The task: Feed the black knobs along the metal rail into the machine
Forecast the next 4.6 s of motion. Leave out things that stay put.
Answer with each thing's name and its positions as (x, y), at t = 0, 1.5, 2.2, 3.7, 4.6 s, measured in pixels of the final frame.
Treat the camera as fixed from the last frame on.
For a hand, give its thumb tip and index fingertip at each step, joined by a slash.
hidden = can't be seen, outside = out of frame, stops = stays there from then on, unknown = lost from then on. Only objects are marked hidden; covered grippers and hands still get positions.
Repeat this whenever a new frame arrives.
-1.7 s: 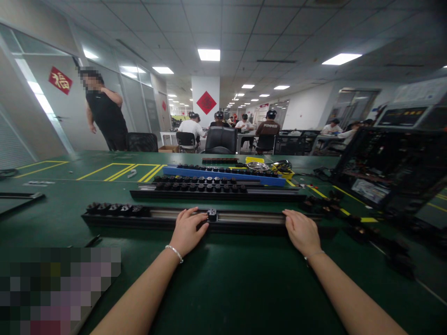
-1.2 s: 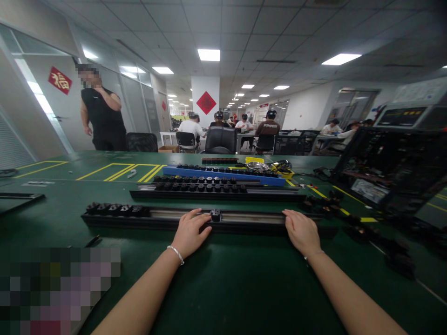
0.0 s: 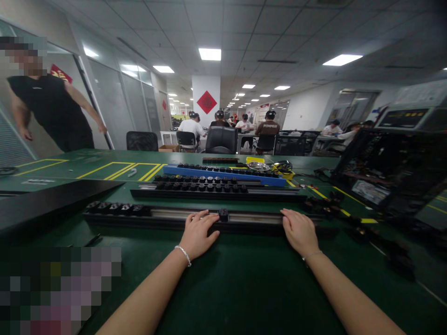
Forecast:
black knob: (223, 215) (232, 214) (238, 215) (249, 214) (256, 216)
right hand: (285, 218)/(280, 212) (230, 215)/(231, 207) (236, 214)/(238, 208) (247, 215)/(247, 207) (252, 216)/(255, 213)

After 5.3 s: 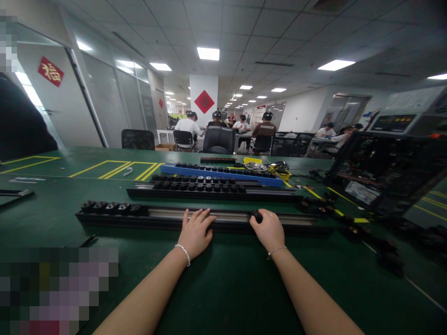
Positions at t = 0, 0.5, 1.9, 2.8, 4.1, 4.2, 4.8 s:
black knob: (258, 216) (260, 217) (269, 217) (274, 217) (282, 217) (282, 217) (287, 217)
right hand: (254, 216)/(256, 213) (256, 216)/(259, 213) (266, 217)/(267, 214) (270, 217)/(271, 216) (278, 216)/(278, 216) (278, 216)/(279, 217) (282, 216)/(284, 216)

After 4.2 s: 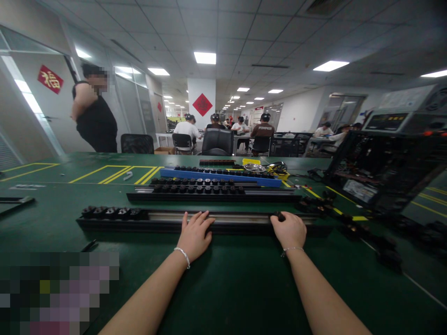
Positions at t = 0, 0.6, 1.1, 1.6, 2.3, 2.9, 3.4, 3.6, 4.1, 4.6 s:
black knob: (281, 217) (286, 217) (289, 218) (293, 218) (302, 218) (306, 219) (310, 220) (313, 220) (314, 220) (317, 222)
right hand: (277, 217)/(277, 217) (281, 217)/(283, 216) (283, 216)/(287, 215) (289, 217)/(291, 215) (298, 217)/(300, 216) (301, 218)/(303, 216) (306, 219)/(308, 216) (308, 219)/(310, 216) (308, 219)/(312, 218) (309, 220)/(316, 220)

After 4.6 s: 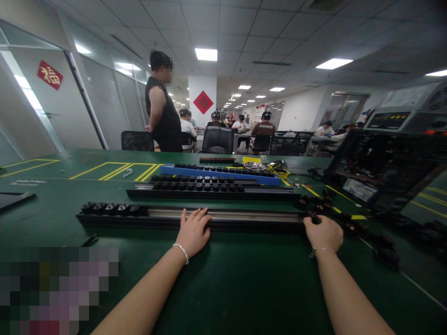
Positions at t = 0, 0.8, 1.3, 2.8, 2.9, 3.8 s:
black knob: (316, 220) (324, 221) (327, 220) (353, 229) hidden hidden
left hand: (208, 228)/(212, 220) (208, 228)/(212, 220) (208, 228)/(212, 220) (208, 228)/(212, 220) (208, 227)/(212, 220) (156, 208)/(140, 204)
right hand: (308, 218)/(315, 218) (316, 218)/(321, 218) (315, 218)/(324, 219) (342, 224)/(352, 228) unknown

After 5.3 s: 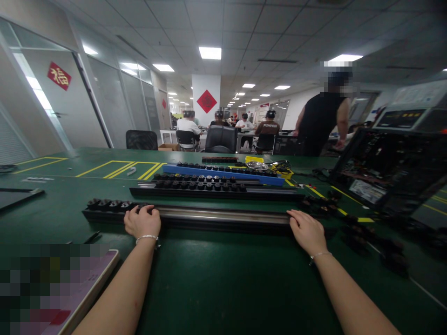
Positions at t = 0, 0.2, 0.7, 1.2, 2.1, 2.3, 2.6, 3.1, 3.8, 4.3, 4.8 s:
black knob: (147, 209) (147, 210) (150, 208) (156, 209) (166, 210) (167, 210) (169, 210) (172, 210) (175, 211) (179, 211) (182, 211)
left hand: (153, 209)/(151, 207) (152, 209)/(149, 207) (156, 207)/(146, 205) (161, 208)/(151, 205) (170, 209)/(161, 206) (172, 209)/(162, 206) (173, 209)/(164, 206) (176, 210)/(168, 207) (178, 210)/(170, 207) (182, 210)/(174, 208) (186, 211)/(177, 208)

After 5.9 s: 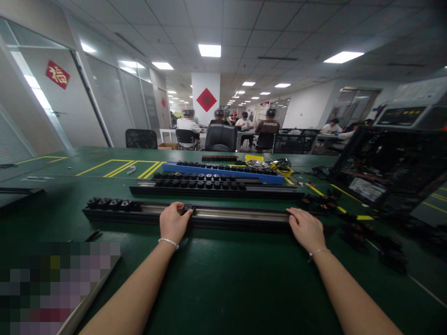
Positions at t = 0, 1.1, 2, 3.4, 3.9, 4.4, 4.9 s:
black knob: (187, 209) (193, 210) (199, 211) (204, 211) (206, 212) (208, 212) (210, 212)
left hand: (189, 210)/(182, 206) (193, 210)/(189, 207) (196, 212)/(193, 209) (198, 213)/(199, 210) (199, 214)/(201, 212) (201, 214)/(204, 213) (203, 215)/(206, 213)
right hand: (292, 216)/(286, 212) (292, 216)/(286, 211) (293, 216)/(287, 211) (292, 216)/(286, 211) (292, 216)/(286, 211) (292, 216)/(286, 211) (251, 223)/(245, 213)

